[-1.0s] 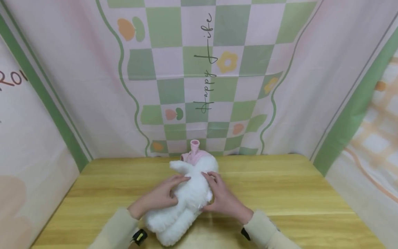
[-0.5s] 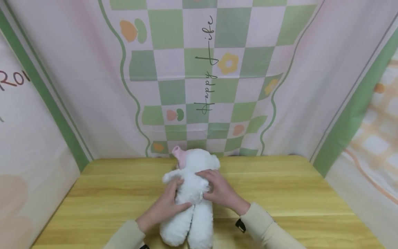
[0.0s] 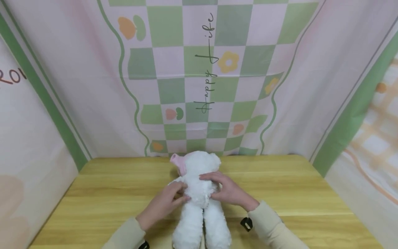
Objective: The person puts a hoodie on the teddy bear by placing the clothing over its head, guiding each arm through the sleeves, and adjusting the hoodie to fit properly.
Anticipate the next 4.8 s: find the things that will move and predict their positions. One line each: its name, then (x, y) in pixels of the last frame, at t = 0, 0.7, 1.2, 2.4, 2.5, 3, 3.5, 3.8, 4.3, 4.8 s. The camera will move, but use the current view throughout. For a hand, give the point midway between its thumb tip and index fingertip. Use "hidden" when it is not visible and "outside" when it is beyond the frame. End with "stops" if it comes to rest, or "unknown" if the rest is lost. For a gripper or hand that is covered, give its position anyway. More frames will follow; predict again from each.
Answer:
white teddy bear: (199, 192) (198, 198) (198, 202) (196, 206) (196, 206) (199, 206) (200, 203) (205, 199) stops
pink hoodie: (178, 163) (174, 165) (171, 166) (194, 171) (194, 170) (192, 168) (193, 170) stops
left hand: (196, 193) (204, 162) (205, 167) (204, 176) (204, 176) (204, 199) (204, 195) (209, 194) stops
right hand: (213, 187) (209, 193) (215, 169) (212, 177) (212, 177) (214, 175) (217, 179) (222, 181) (219, 174) (217, 179)

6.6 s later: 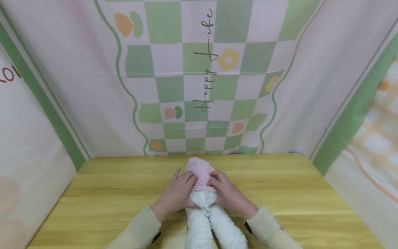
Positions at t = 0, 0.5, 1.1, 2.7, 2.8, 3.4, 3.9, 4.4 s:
pink hoodie: (201, 174) (201, 178) (202, 178) (203, 185) (203, 185) (203, 187) (202, 185) (201, 180)
left hand: (207, 194) (204, 198) (208, 191) (206, 196) (205, 198) (205, 197) (206, 194) (212, 168)

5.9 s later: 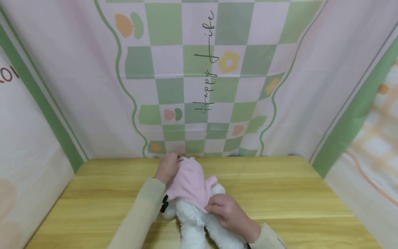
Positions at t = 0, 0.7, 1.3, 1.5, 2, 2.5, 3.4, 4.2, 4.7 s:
white teddy bear: (196, 209) (199, 209) (198, 209) (199, 207) (199, 206) (200, 207) (203, 203) (201, 202) (198, 195)
pink hoodie: (190, 183) (193, 186) (192, 184) (192, 184) (194, 184) (193, 193) (203, 186) (196, 189) (196, 181)
left hand: (190, 159) (200, 163) (199, 162) (201, 161) (203, 159) (199, 160) (208, 190) (205, 206) (201, 194)
right hand: (214, 210) (210, 181) (207, 192) (206, 178) (206, 173) (207, 195) (223, 202) (224, 204) (220, 196)

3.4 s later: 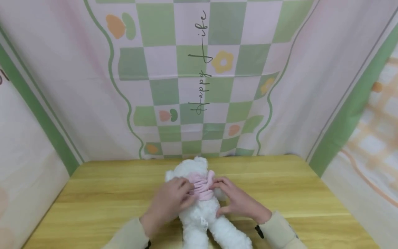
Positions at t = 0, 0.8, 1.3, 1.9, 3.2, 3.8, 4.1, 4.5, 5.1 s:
white teddy bear: (199, 205) (198, 204) (194, 196) (192, 195) (192, 196) stops
pink hoodie: (199, 187) (192, 190) (192, 182) (189, 177) (186, 175) (185, 176) (186, 175) stops
left hand: (203, 191) (201, 207) (197, 195) (198, 193) (203, 187) (204, 194) (206, 194) (206, 196) (205, 199)
right hand: (219, 203) (221, 205) (217, 197) (216, 189) (210, 188) (208, 190) (210, 189) (211, 194) (215, 188)

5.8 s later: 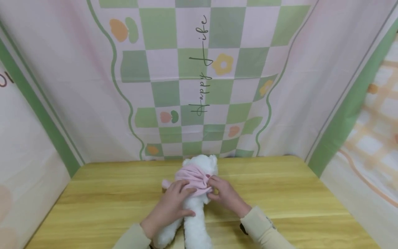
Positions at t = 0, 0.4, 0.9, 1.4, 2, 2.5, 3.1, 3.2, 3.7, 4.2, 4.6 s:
white teddy bear: (195, 199) (196, 199) (199, 197) (199, 197) (199, 197) (205, 198) stops
pink hoodie: (192, 181) (193, 180) (197, 185) (197, 181) (197, 184) (203, 184) (205, 183) (205, 183) (206, 185) (207, 184) (207, 187)
left hand: (203, 202) (205, 198) (204, 193) (207, 196) (200, 196) (213, 197) (205, 171) (206, 172) (203, 174) (210, 175) (208, 182)
right hand: (217, 192) (218, 194) (218, 206) (211, 193) (212, 196) (219, 171) (219, 165) (219, 163) (216, 171) (220, 171) (223, 177)

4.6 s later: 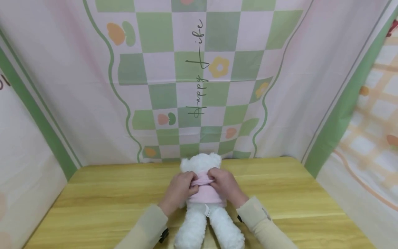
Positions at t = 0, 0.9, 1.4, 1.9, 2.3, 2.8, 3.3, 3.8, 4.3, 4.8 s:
white teddy bear: (205, 199) (203, 199) (203, 198) (204, 198) (204, 194) (204, 192) (210, 193) stops
pink hoodie: (205, 189) (203, 186) (201, 183) (203, 184) (204, 179) (204, 177) (209, 177) (207, 175) stops
left hand: (205, 184) (199, 179) (201, 176) (204, 195) (210, 192) (210, 188) (215, 188) (215, 187) (215, 189) (212, 187)
right hand: (220, 179) (219, 172) (211, 185) (222, 201) (222, 194) (224, 197) (225, 194) (222, 191) stops

